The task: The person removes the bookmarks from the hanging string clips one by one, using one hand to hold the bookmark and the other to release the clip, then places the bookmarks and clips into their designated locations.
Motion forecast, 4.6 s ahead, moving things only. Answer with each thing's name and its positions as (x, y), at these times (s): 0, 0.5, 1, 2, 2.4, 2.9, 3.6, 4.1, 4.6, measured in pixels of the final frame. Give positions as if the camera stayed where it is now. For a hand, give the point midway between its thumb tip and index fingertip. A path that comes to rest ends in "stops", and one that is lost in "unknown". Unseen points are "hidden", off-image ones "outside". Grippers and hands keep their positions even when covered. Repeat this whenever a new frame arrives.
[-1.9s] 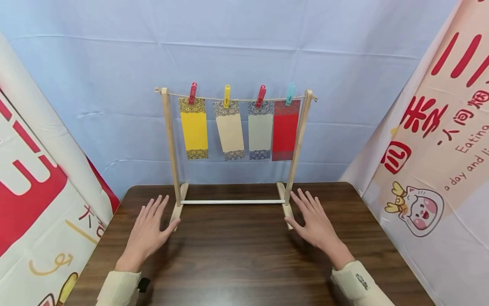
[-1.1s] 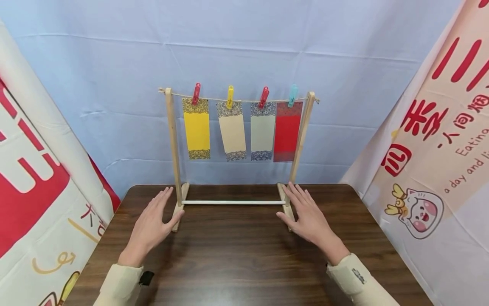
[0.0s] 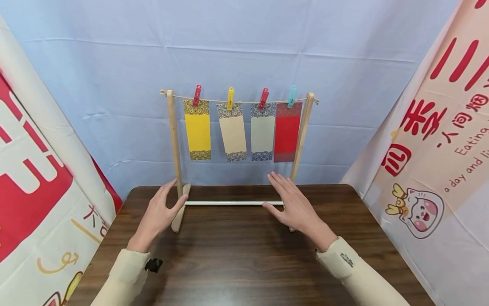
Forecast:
left hand: (188, 187) (189, 182) (189, 178) (191, 171) (193, 168) (194, 164) (196, 161) stops
right hand: (271, 191) (266, 185) (258, 181) (245, 170) (240, 166) (234, 159) (231, 149) (227, 140) (220, 132)

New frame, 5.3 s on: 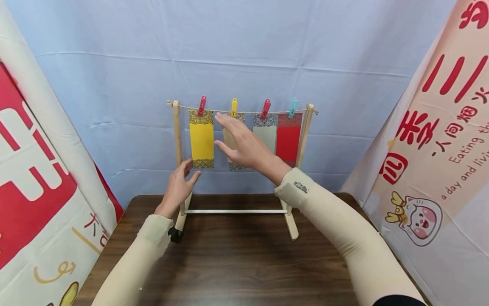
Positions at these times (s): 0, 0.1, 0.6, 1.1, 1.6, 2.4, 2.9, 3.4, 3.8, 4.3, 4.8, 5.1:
right hand: (221, 131) (220, 130) (218, 126) (216, 122) (215, 118) (211, 110) (209, 107) (209, 103) stops

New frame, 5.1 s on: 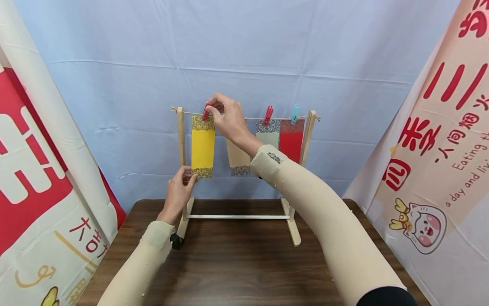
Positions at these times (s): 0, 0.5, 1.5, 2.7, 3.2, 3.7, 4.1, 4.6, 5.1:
yellow bookmark: (202, 148) (202, 149) (202, 151) (199, 156) (195, 157) (194, 160) (192, 164) (189, 167) (186, 171)
red clothespin: (206, 113) (209, 111) (213, 110) (219, 121) (224, 129) (229, 139) (234, 144) (239, 151) (244, 158)
left hand: (203, 172) (202, 174) (201, 177) (198, 182) (196, 184) (195, 187) (193, 190) (191, 193) (187, 196)
right hand: (212, 107) (215, 106) (220, 108) (224, 121) (228, 128) (234, 136) (239, 142) (243, 150) (250, 158)

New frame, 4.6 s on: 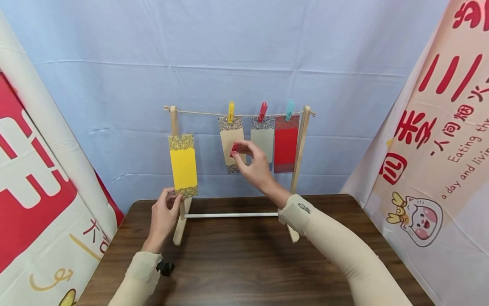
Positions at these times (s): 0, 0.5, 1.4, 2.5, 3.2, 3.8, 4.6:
yellow bookmark: (183, 167) (180, 171) (176, 176) (165, 184) (160, 191) (159, 196) (158, 199)
red clothespin: (234, 150) (239, 157) (252, 169) (268, 182) (278, 191) (286, 199) (296, 209)
left hand: (187, 193) (183, 196) (179, 202) (170, 211) (165, 217) (162, 221) (160, 225)
right hand: (238, 149) (245, 156) (256, 168) (273, 181) (282, 191) (291, 199) (301, 209)

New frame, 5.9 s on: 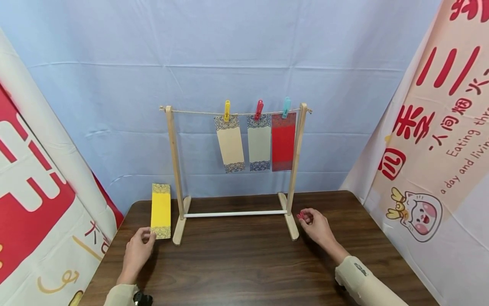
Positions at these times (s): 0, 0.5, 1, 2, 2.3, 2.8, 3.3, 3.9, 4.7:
yellow bookmark: (160, 211) (161, 214) (164, 217) stops
right hand: (307, 216) (307, 219) (307, 221) (307, 223) (306, 223) (307, 226) (307, 226) (307, 223) (307, 216)

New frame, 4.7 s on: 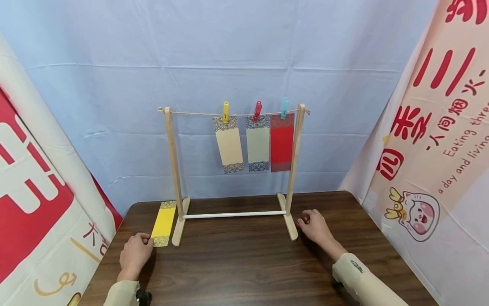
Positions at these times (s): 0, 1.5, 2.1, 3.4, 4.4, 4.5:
left hand: (155, 238) (167, 226) (172, 222) (182, 211) (192, 203) (194, 202)
right hand: (306, 217) (296, 205) (292, 201) (279, 192) (272, 186) (271, 186)

